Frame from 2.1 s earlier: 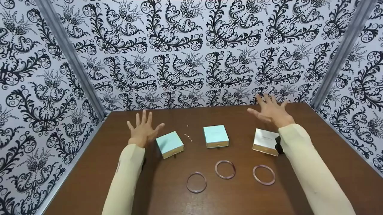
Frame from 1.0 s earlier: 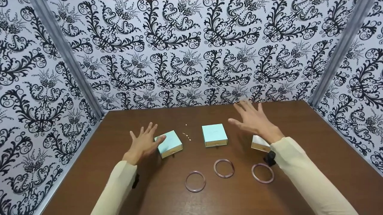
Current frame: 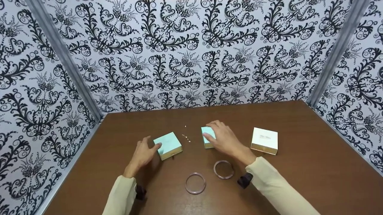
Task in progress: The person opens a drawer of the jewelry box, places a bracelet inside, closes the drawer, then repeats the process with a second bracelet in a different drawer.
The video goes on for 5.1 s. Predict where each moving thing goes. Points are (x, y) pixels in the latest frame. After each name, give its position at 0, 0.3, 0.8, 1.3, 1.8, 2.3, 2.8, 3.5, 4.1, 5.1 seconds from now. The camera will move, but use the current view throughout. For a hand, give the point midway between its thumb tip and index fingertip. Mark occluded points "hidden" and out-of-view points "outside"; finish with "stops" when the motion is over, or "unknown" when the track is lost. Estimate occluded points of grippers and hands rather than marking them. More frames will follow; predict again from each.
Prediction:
right hand: (206, 132) (199, 135) (189, 146) (183, 150) (177, 153) (173, 156) (174, 158) (172, 158) (173, 157) (176, 163)

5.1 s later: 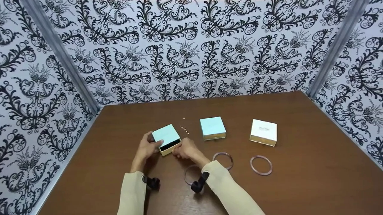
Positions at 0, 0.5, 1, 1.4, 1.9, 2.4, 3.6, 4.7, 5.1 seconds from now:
right hand: (175, 155) (178, 158) (179, 160) (179, 161) (180, 163) (181, 164) (182, 165) (195, 168) (198, 169)

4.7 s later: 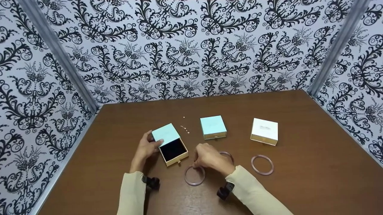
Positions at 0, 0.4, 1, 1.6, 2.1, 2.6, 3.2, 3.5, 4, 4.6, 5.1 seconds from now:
purple bangle bracelet: (194, 175) (194, 175) (194, 175) (192, 172) (189, 165) (183, 157) (176, 150) (175, 150) stops
right hand: (195, 168) (198, 169) (198, 168) (199, 165) (194, 160) (191, 154) (186, 149) (183, 147) stops

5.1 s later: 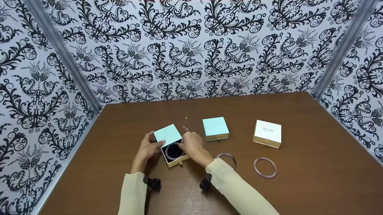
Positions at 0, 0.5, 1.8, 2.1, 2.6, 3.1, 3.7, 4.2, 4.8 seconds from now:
right hand: (184, 148) (182, 148) (184, 162) (182, 164) (180, 166) (180, 166) (181, 166) (178, 162) (177, 159)

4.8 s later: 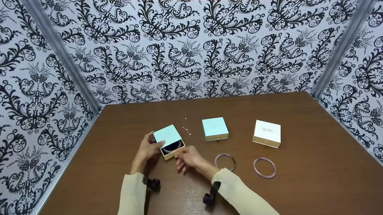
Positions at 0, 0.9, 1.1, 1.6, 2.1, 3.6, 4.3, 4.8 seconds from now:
left hand: (159, 139) (159, 138) (159, 138) (160, 139) (159, 138) (172, 134) (194, 127) (202, 126)
right hand: (176, 159) (174, 155) (174, 154) (174, 153) (173, 151) (200, 143) (218, 140) (219, 141)

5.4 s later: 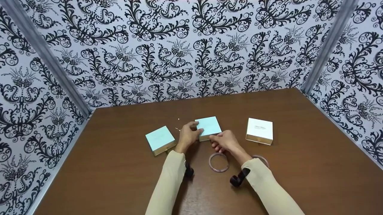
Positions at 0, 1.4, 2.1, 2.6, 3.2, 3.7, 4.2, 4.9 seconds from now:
right hand: (212, 142) (211, 147) (213, 153) (214, 155) (215, 156) (215, 155) (224, 156) (225, 159)

